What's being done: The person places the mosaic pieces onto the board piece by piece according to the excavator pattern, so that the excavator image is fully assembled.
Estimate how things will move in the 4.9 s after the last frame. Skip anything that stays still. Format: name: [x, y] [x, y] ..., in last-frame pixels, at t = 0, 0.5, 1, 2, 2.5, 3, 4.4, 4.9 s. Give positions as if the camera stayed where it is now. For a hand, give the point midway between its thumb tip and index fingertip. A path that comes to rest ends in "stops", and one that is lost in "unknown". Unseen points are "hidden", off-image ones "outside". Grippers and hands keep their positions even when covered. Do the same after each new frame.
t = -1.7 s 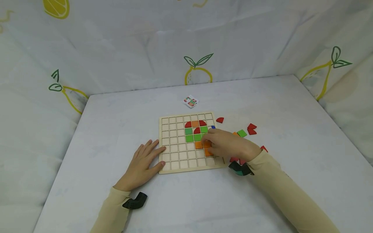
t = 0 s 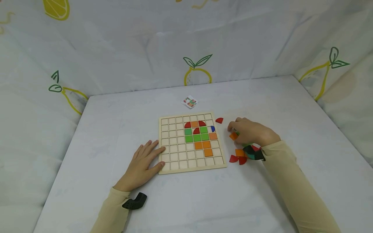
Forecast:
orange square tile: [234, 136] [231, 131] [215, 134] [199, 150] [199, 152] stops
right hand: [237, 138] [232, 134] [216, 136] [200, 153] [200, 155] [200, 156] [199, 157] [201, 153]

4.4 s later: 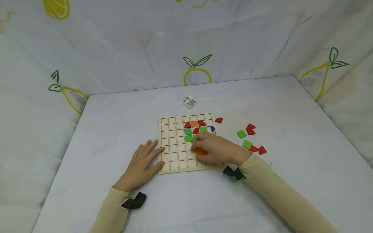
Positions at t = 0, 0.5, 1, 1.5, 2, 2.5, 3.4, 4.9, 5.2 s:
red quarter-circle tile: [251, 126] [251, 126] [251, 126] [251, 126] [250, 123] [249, 122] [245, 123] [214, 143] [214, 143]
right hand: [199, 156] [201, 153] [230, 125] [254, 125] [253, 128] [252, 127] [247, 128] [219, 143] [218, 145]

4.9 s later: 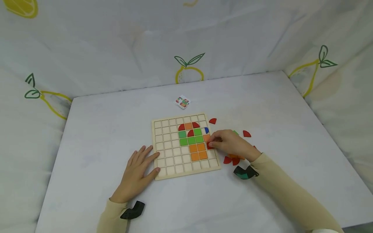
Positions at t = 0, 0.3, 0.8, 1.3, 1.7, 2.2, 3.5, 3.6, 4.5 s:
red quarter-circle tile: [247, 134] [247, 134] [247, 134] [247, 134] [247, 134] [249, 135] [212, 154] stops
right hand: [214, 146] [213, 147] [216, 142] [250, 128] [251, 135] [252, 134] [218, 154] stops

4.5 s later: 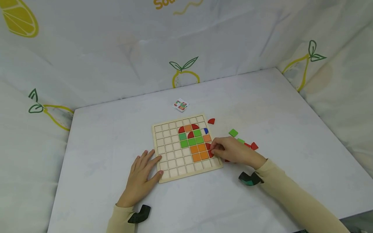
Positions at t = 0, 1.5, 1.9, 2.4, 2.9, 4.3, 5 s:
red quarter-circle tile: [254, 146] [255, 146] [253, 147] [244, 139] [211, 139] [186, 152] [186, 152]
right hand: [217, 153] [256, 149] [257, 149] [246, 142] [214, 143] [188, 155] [190, 153]

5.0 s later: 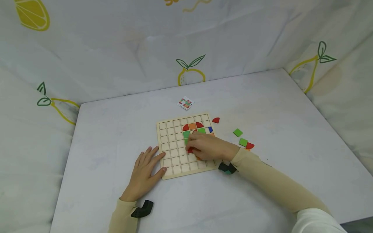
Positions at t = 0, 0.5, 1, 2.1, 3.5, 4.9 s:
red quarter-circle tile: [216, 120] [216, 120] [216, 120] [216, 120] [204, 140] [192, 156]
right hand: [194, 152] [209, 144] [221, 131] [222, 120] [207, 142] [194, 161]

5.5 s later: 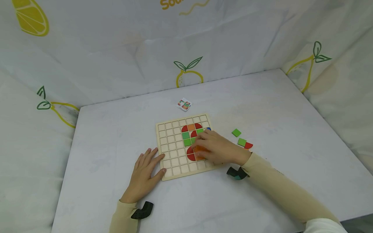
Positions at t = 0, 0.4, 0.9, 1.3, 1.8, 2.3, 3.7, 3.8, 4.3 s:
orange square tile: [236, 151] [236, 151] [236, 151] [236, 151] [237, 151] [232, 144] [198, 126] [195, 125] [180, 129]
right hand: [199, 153] [219, 133] [237, 129] [244, 136] [241, 152] [237, 147] [200, 128] [196, 128] [180, 132]

